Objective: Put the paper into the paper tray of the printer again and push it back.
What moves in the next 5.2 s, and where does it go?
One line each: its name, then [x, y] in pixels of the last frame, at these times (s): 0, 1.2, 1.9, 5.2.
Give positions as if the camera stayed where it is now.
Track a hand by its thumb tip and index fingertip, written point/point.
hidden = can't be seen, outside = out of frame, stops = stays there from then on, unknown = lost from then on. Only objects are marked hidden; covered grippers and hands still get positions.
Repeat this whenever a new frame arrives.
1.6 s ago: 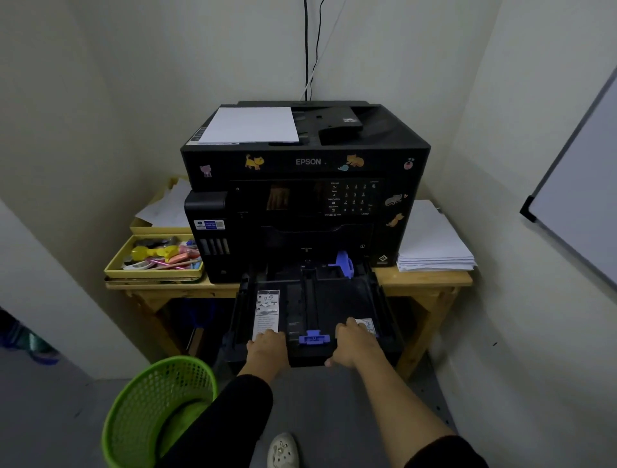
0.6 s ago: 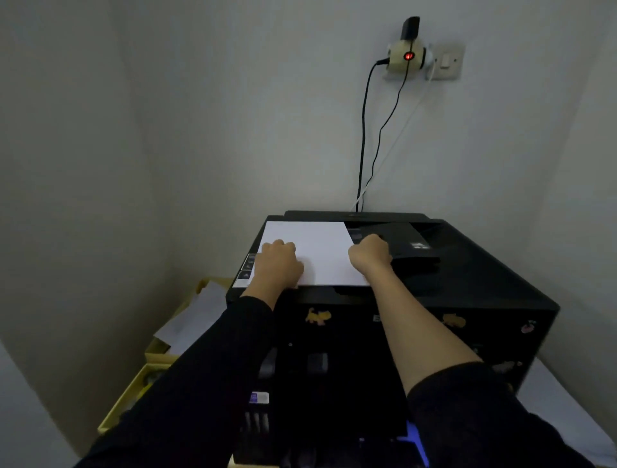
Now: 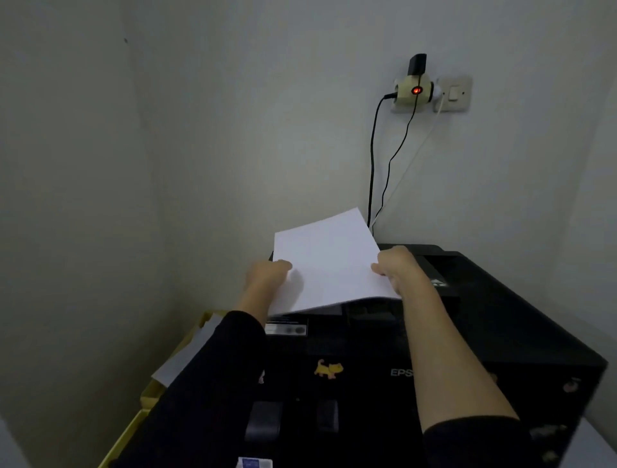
thin stack of white paper: [328, 262] [313, 214] [310, 214] outside
left hand: [290, 265]/[279, 272] [275, 238]/[261, 229] [272, 252]/[268, 257] outside
right hand: [379, 265]/[378, 267] [344, 245]/[355, 229] [347, 256]/[347, 245] outside

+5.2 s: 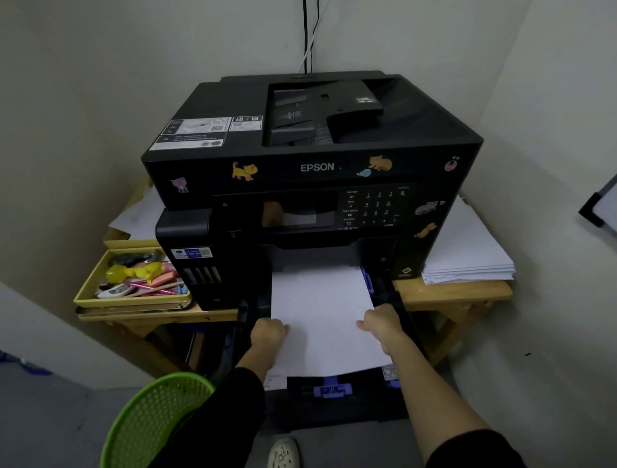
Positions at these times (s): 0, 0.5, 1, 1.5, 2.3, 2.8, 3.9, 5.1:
thin stack of white paper: [323, 311] [324, 316] [323, 323] [322, 320] [321, 322] [320, 295] [321, 279] hidden
black printer paper tray: [328, 355] [328, 355] [328, 355] [328, 355] [328, 352] [326, 317] [321, 291] [316, 267]
left hand: [283, 334]/[270, 325] [317, 334]/[293, 306] [316, 416]/[325, 355] [313, 404]/[327, 354] [309, 403]/[326, 354] [306, 358]/[321, 319] [286, 268]/[262, 323] [282, 235]/[277, 269]
right hand: [366, 324]/[369, 324] [360, 336]/[364, 307] [350, 424]/[338, 345] [359, 408]/[337, 347] [352, 408]/[334, 351] [343, 361]/[329, 316] [371, 268]/[391, 312] [365, 236]/[368, 253]

